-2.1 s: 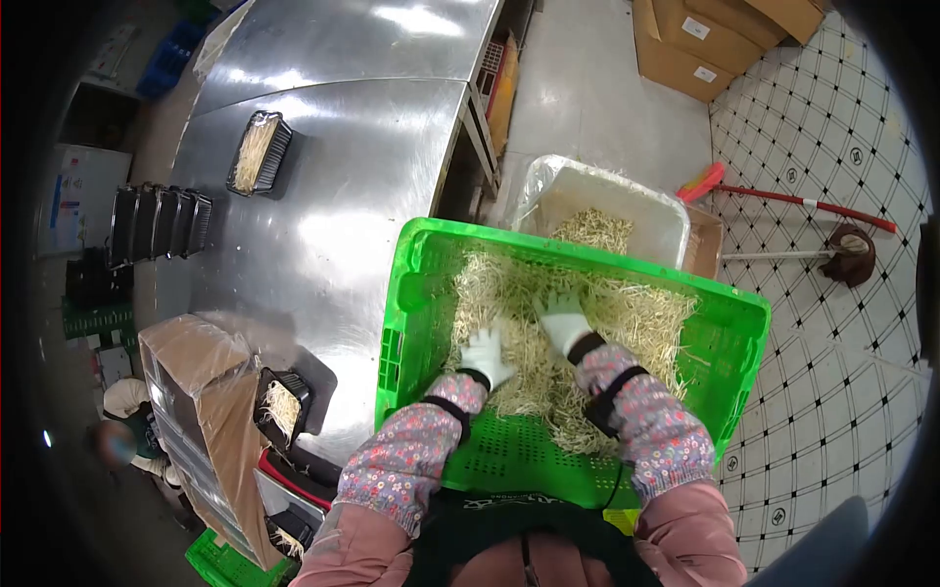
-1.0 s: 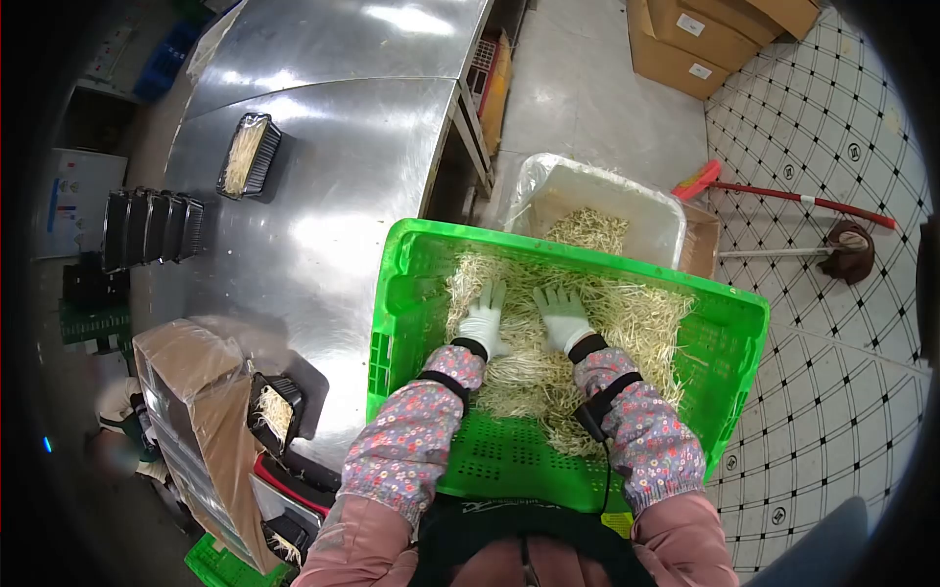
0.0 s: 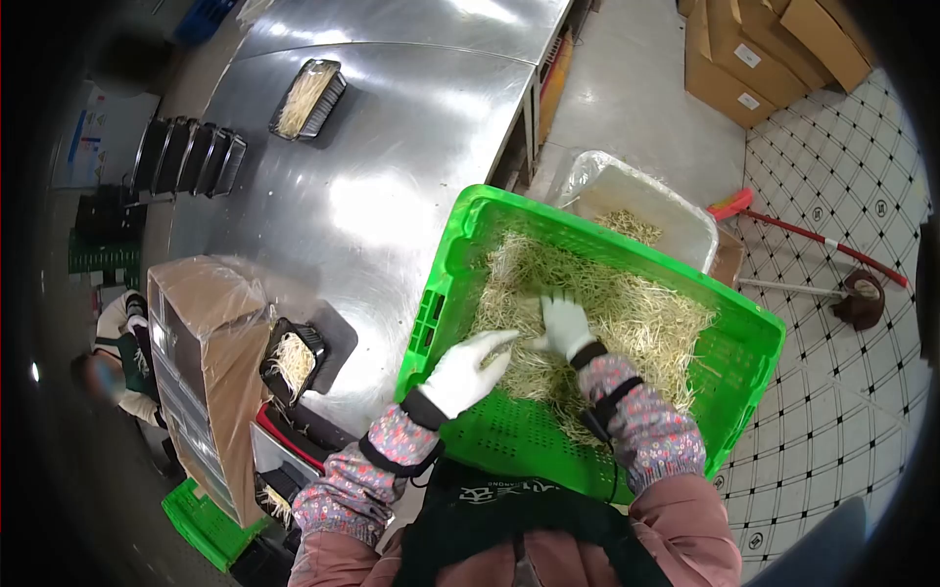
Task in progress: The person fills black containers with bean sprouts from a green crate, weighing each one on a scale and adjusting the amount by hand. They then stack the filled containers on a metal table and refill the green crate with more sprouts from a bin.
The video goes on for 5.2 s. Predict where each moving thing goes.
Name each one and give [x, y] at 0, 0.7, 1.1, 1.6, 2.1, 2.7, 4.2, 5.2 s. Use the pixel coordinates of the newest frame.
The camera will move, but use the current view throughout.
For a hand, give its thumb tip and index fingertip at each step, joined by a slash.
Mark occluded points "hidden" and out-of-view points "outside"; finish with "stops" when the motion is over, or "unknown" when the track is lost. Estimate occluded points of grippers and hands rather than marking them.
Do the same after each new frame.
handful of bean sprouts: [555, 308] [555, 298] [556, 315] [564, 327] [249, 511] [270, 500] hidden hidden
left hand: [506, 357]/[516, 333] [420, 448]/[422, 426] [425, 511]/[423, 492] [361, 556]/[347, 544] [269, 533]/[259, 524] [271, 505]/[254, 496] [270, 505]/[252, 496] [275, 508]/[262, 501]
right hand: [530, 347]/[547, 288] [549, 331]/[551, 283] [540, 337]/[543, 313] [565, 338]/[561, 315] [268, 521]/[241, 504] [284, 510]/[260, 495] [216, 508]/[215, 500] [269, 510]/[256, 495]

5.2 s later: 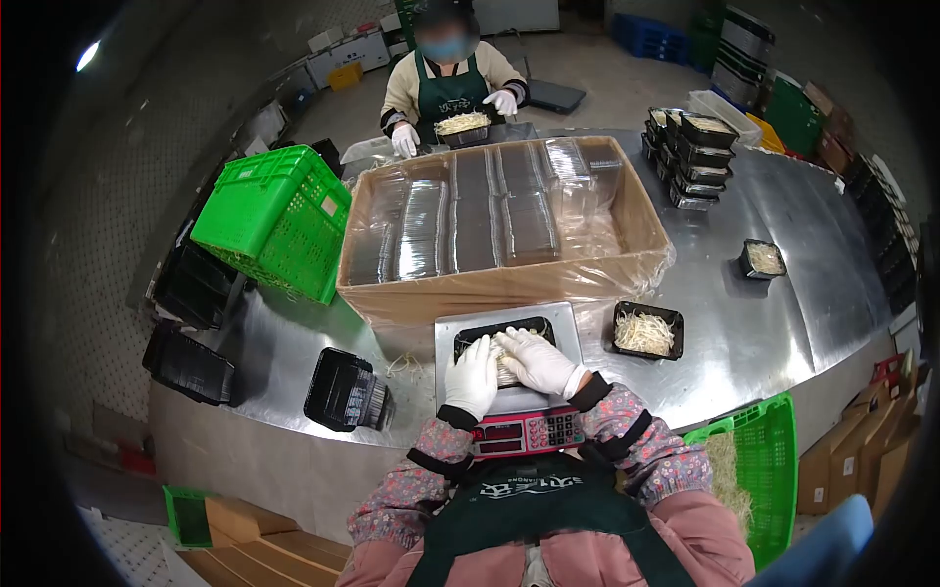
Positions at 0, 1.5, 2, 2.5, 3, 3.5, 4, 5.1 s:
handful of bean sprouts: hidden [695, 480] [695, 482] [747, 447] [561, 316] [527, 342] hidden hidden
left hand: [493, 361]/[486, 339] [514, 358]/[516, 325] [514, 359]/[515, 325] [516, 359]/[517, 325] [463, 349]/[457, 324] [496, 354]/[495, 334] [470, 342]/[472, 316] [478, 389]/[482, 381]
right hand: [507, 358]/[505, 333] [681, 498]/[694, 475] [689, 479]/[692, 480] [752, 446]/[750, 446] [569, 329]/[563, 317] [531, 339]/[534, 333] [628, 312]/[627, 315] [620, 333]/[620, 308]

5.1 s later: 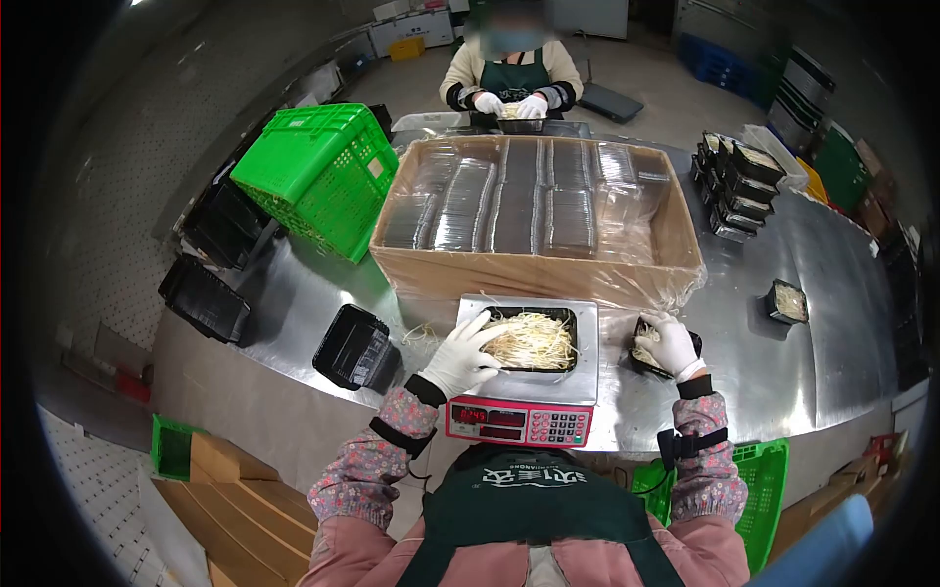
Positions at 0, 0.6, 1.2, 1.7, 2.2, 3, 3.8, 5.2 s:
left hand: [492, 370]/[498, 361] [540, 354]/[541, 320] [507, 348]/[476, 304] [516, 344]/[510, 323] [468, 308]/[471, 291] [461, 286]/[458, 285] [499, 342]/[506, 325] [538, 346]/[537, 314]
right hand: [640, 342]/[644, 318] [573, 344]/[580, 349] [536, 334]/[538, 319] [519, 335]/[524, 318] [593, 340]/[602, 308] [571, 326]/[575, 300] [597, 330]/[605, 308] [577, 249]/[577, 245]

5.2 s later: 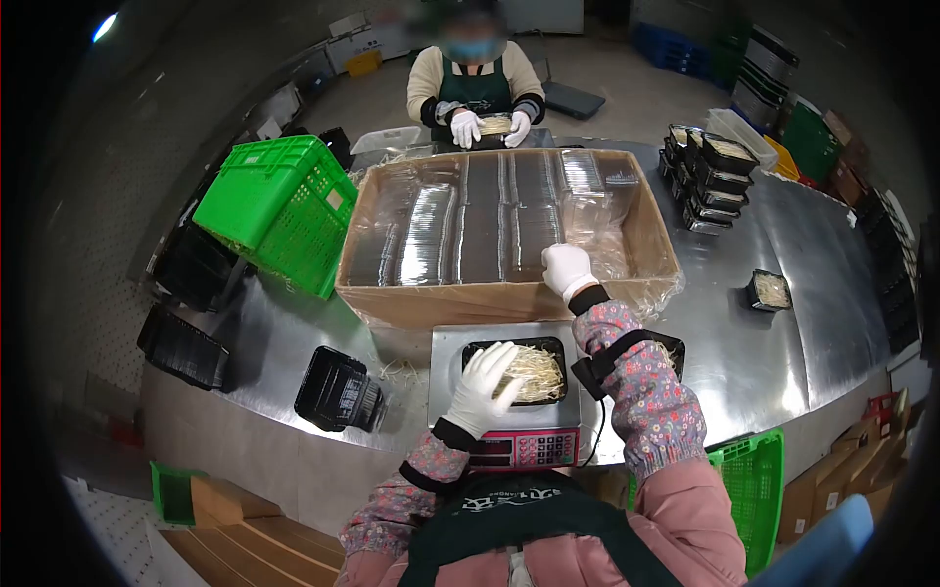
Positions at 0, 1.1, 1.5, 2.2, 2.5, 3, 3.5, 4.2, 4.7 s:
black plastic tray: [515, 371] [511, 373] [512, 375] [627, 382] [777, 279] stops
clear plastic lid: [535, 242] [511, 370] [512, 373] [625, 380] [777, 278] stops
left hand: [515, 382]/[510, 349] [469, 353]/[467, 345] [469, 364]/[464, 359] [568, 367]/[567, 345] [568, 344]/[570, 331] [525, 362]/[527, 354] [550, 374]/[557, 364] [670, 444]/[677, 440] [716, 547]/[727, 535]
right hand: [547, 270]/[547, 266] [549, 342]/[554, 335] [551, 355]/[557, 356] [649, 367]/[651, 352] [782, 290]/[785, 292] [786, 290]/[783, 298] [812, 291]/[805, 295] outside outside/[705, 579]

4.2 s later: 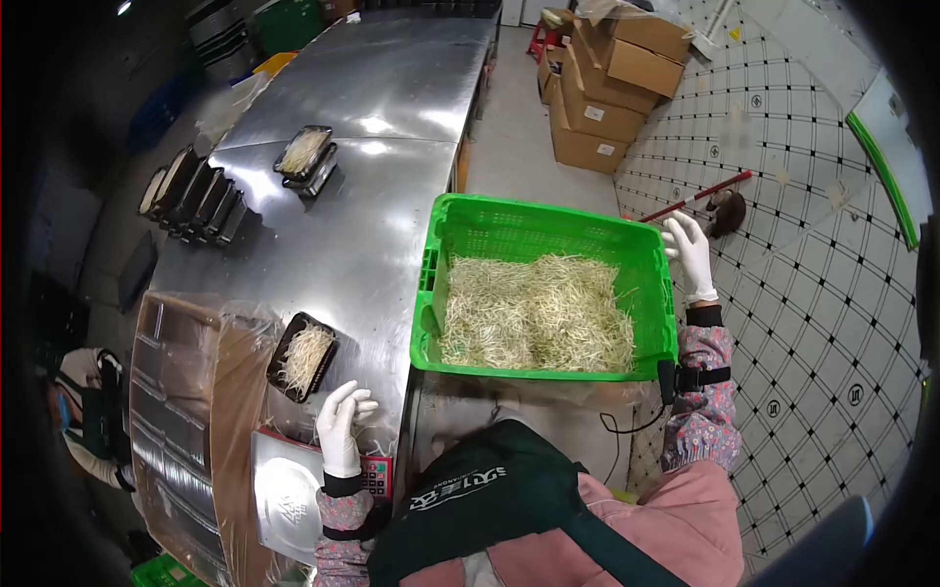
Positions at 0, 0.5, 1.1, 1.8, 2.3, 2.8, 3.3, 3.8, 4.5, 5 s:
handful of bean sprouts: hidden hidden hidden [580, 339] [514, 262] hidden hidden hidden hidden hidden
left hand: [348, 398]/[353, 383] [544, 304]/[538, 285] [572, 366]/[557, 326] [575, 366]/[558, 334] [508, 284]/[498, 256] [475, 339]/[492, 328] [498, 340]/[507, 331] [488, 303]/[480, 289] [512, 346]/[492, 304] [480, 327]/[485, 316]
right hand: [669, 221]/[669, 212] [607, 333]/[600, 295] [606, 362]/[584, 319] [600, 345]/[583, 315] [537, 258]/[524, 243] [540, 337]/[522, 321] [534, 325]/[520, 307] [500, 285]/[497, 274] [532, 325]/[511, 297] [532, 275]/[529, 270]

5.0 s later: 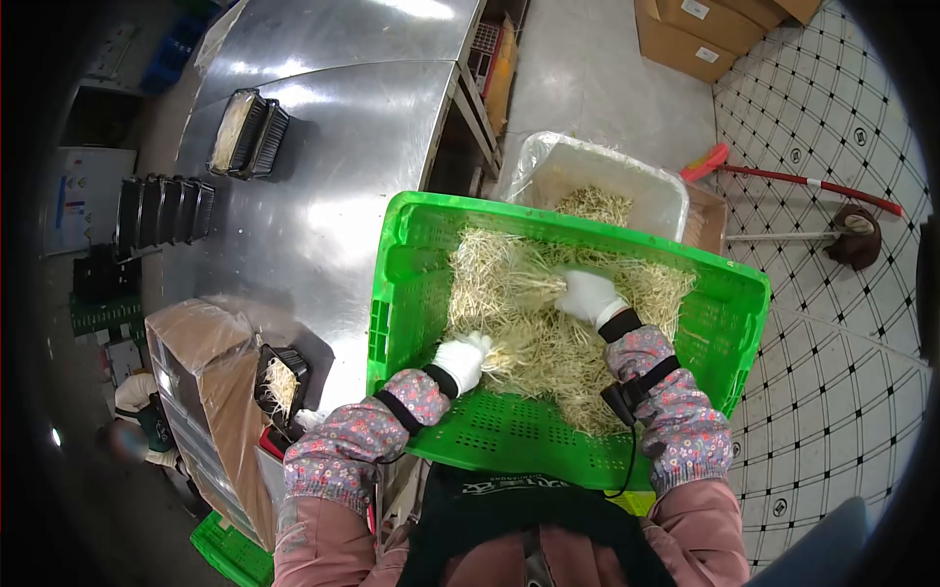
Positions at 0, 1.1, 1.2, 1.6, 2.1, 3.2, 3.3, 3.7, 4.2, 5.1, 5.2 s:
black plastic tray: [280, 383] [280, 383] [280, 383] [280, 383] [280, 383] [269, 428] [268, 452] [281, 519] [288, 535] [284, 513] [284, 513]
handful of bean sprouts: hidden hidden hidden hidden [524, 300] [531, 343] [488, 368] [273, 505] [279, 515] stops
left hand: [474, 363]/[483, 347] [507, 338]/[517, 303] [496, 342]/[503, 308] [424, 376]/[431, 353] [267, 433]/[252, 421] [263, 460]/[257, 452] [258, 482]/[244, 473] [277, 528]/[254, 525] [282, 540]/[268, 537] [284, 519]/[270, 512] [283, 516]/[271, 510]
right hand: [557, 301]/[556, 287] [544, 297]/[529, 266] [543, 315]/[527, 280] [513, 359]/[504, 302] [512, 340]/[518, 283] [532, 376]/[534, 319] [501, 398]/[487, 340] [282, 506]/[263, 504] [292, 524]/[279, 522] [283, 511]/[268, 506] [280, 498]/[271, 493]

